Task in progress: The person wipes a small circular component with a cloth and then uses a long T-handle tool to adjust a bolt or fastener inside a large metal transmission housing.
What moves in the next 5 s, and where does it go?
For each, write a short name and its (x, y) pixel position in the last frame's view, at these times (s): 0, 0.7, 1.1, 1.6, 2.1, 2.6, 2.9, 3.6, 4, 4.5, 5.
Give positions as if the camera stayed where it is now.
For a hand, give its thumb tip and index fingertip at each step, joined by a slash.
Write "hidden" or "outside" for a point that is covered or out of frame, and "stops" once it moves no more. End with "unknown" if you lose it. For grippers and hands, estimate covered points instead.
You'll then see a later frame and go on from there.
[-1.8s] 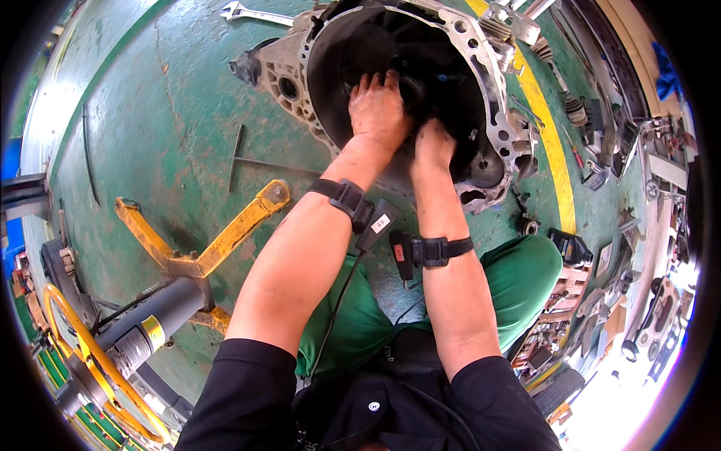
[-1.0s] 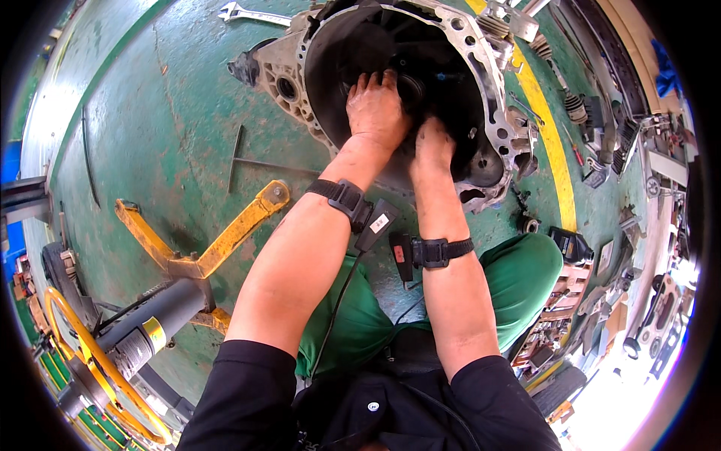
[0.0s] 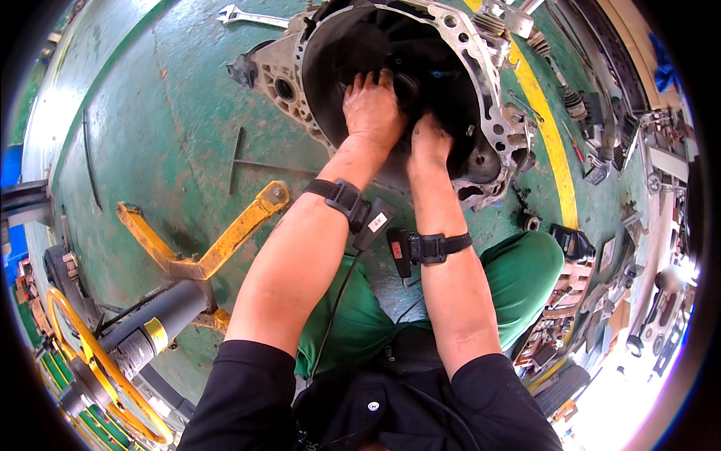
small dark bolt: hidden hidden hidden hidden hidden hidden hidden hidden hidden (408, 98) (378, 60)
left hand: (402, 104)/(385, 69) (407, 101)/(383, 68) (405, 101)/(382, 69) (406, 102)/(383, 69) (401, 103)/(383, 67) (406, 100)/(384, 70) (403, 103)/(385, 69) (409, 108)/(379, 69) (397, 105)/(392, 66) (402, 115)/(418, 95) (373, 68)/(367, 57)
right hand: (422, 105)/(428, 100) (429, 98)/(431, 92) (427, 104)/(426, 99) (426, 107)/(428, 101) (429, 100)/(435, 92) (428, 105)/(428, 105) (430, 102)/(430, 95) (422, 122)/(420, 127) (422, 117)/(423, 103) (415, 103)/(412, 90) (419, 101)/(419, 89)

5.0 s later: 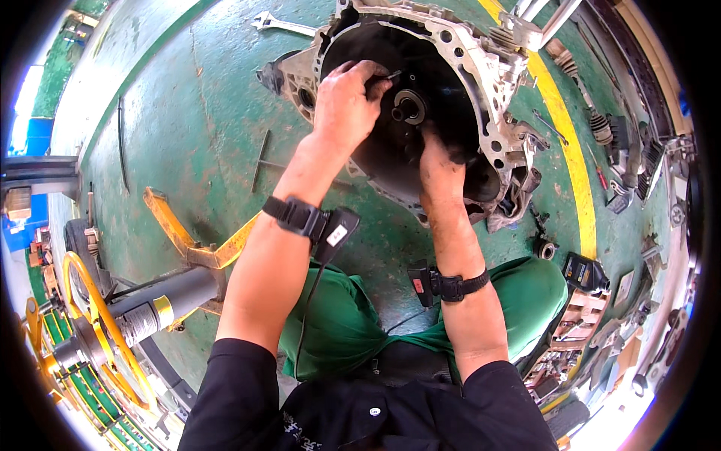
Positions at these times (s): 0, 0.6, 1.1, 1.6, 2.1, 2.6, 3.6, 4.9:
left hand: (387, 83)/(381, 72) (402, 81)/(405, 73) (409, 80)/(396, 71) (382, 79)/(387, 79) (383, 81)/(381, 77) (362, 83)/(365, 81) (409, 81)/(394, 89) outside/(381, 17)
right hand: (430, 117)/(433, 105) (427, 114)/(422, 112) (426, 112)/(426, 107) (401, 135)/(410, 111) (371, 137)/(382, 122) (366, 166)/(374, 153) (490, 147)/(456, 150) (506, 196)/(511, 180)

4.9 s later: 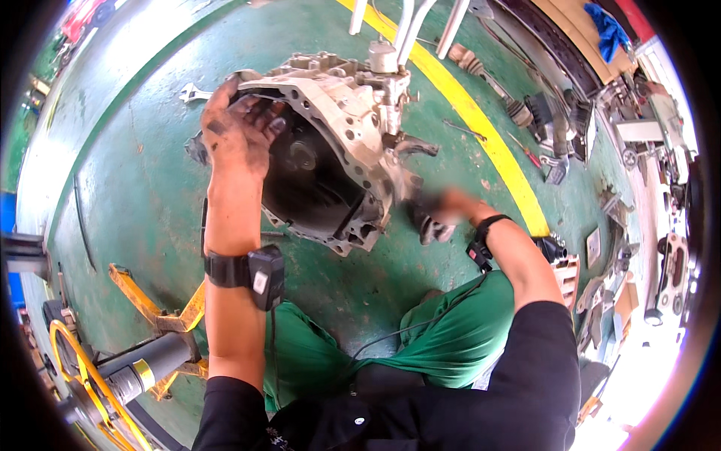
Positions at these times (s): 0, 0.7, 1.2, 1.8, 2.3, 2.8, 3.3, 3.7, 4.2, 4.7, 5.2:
gray-blue cloth rag: (433, 221) (567, 177) (589, 174) (557, 192) (545, 189) (555, 154) (521, 187) (524, 177) (534, 145) (452, 183) (438, 189)
left hand: (229, 81)/(263, 87) (514, 129)/(510, 98) (501, 100)/(538, 109) (534, 173)/(501, 114) (536, 137)/(537, 130) (454, 90)/(497, 89) (486, 123)/(477, 126) (474, 168)/(472, 148) (503, 153)/(499, 133) (410, 98)/(367, 46) (300, 130)/(284, 142)
right hand: (435, 208)/(436, 193) (488, 124)/(495, 93) (507, 142)/(510, 120) (491, 147)/(487, 118) (512, 131)/(510, 114) (492, 122)/(484, 116) (478, 123)/(494, 121) (475, 152)/(487, 104) (493, 121)/(490, 113) (464, 138)/(464, 135) (453, 167)/(464, 152)

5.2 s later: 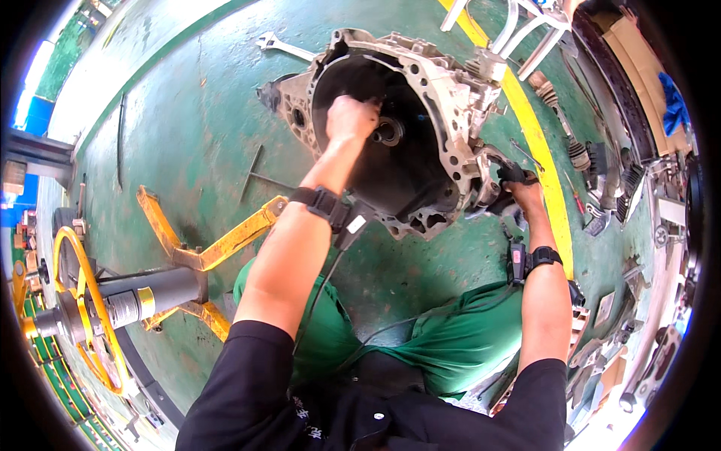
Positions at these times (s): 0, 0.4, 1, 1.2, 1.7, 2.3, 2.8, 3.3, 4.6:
long metal T-handle wrench: (276, 183) (276, 183) (276, 183) (300, 191) (288, 189) (263, 117) (289, 137) (297, 140) (293, 142)
gray-blue cloth rag: (500, 201) (477, 213) (477, 213) (477, 213) (477, 213) (477, 213) (477, 213) (477, 213) hidden
left hand: (380, 104)/(359, 111) (387, 110)/(375, 111) (283, 144)/(282, 152) (270, 170)/(268, 177) (265, 178)/(263, 180) (235, 133)/(242, 124) (270, 149)/(274, 140) (279, 149)/(283, 142) (289, 141)/(289, 131)
right hand: (508, 185)/(521, 174) (487, 203)/(487, 186) (502, 205)/(504, 197) (513, 209)/(513, 204) (564, 156)/(563, 152) (334, 149)/(321, 165) (321, 118)/(315, 125) (331, 121)/(325, 128) (310, 127)/(308, 128)

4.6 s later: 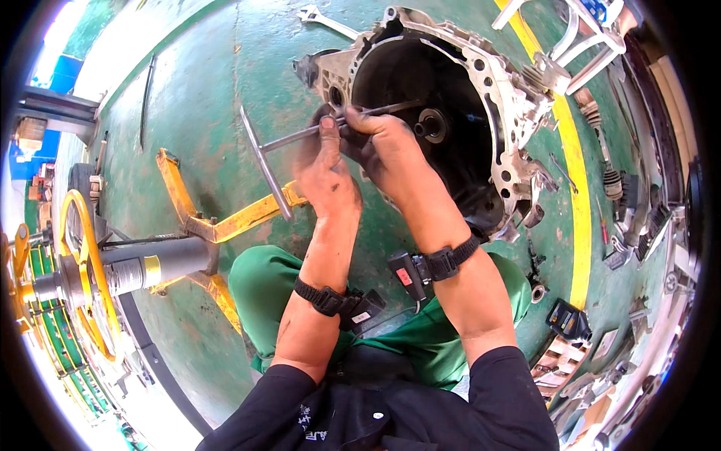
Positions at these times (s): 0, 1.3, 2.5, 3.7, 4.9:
long metal T-handle wrench: (332, 123) (336, 116) (339, 127) (349, 129) (341, 130)
left hand: (326, 121)/(328, 110) (346, 115)/(335, 103) (324, 124)/(314, 110) (344, 131)/(333, 119) (328, 215)/(330, 185)
right hand: (352, 109)/(349, 109) (365, 101)/(365, 106) (361, 114)/(358, 120) (366, 101)/(360, 109) (382, 99)/(371, 102)

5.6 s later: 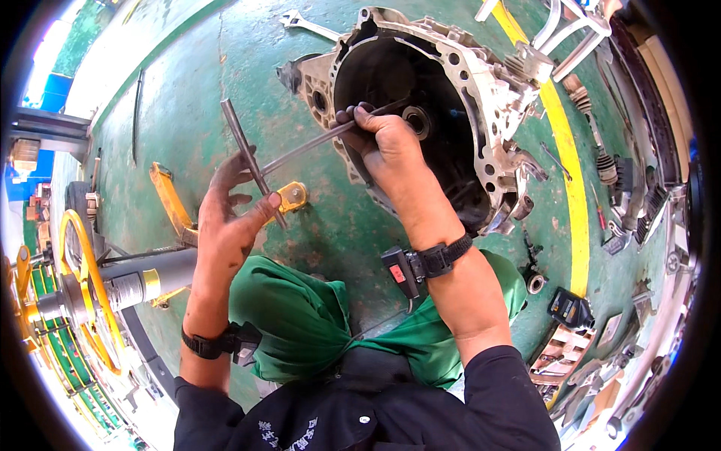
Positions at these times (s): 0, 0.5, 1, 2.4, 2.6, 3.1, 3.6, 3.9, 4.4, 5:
long metal T-handle wrench: (321, 139) (333, 149) (315, 139) (309, 128) (311, 127) (305, 118) (307, 156) (336, 173) (342, 174) (339, 180)
left hand: (278, 196)/(257, 155) (296, 180)/(296, 171) (244, 171)/(240, 123) (246, 168)/(239, 115) (250, 204)/(267, 184) (251, 171)/(239, 127) (223, 170)/(237, 191) (275, 178)/(281, 201) (278, 177)/(290, 204) (244, 201)/(232, 159)
right hand: (360, 107)/(355, 105) (358, 109)/(352, 111) (358, 105)/(344, 111) (348, 102)/(334, 109) (350, 99)/(336, 108) (348, 99)/(331, 102) (321, 140)/(312, 148) (361, 153)/(355, 159) (368, 153)/(358, 158) (340, 157)/(328, 177)

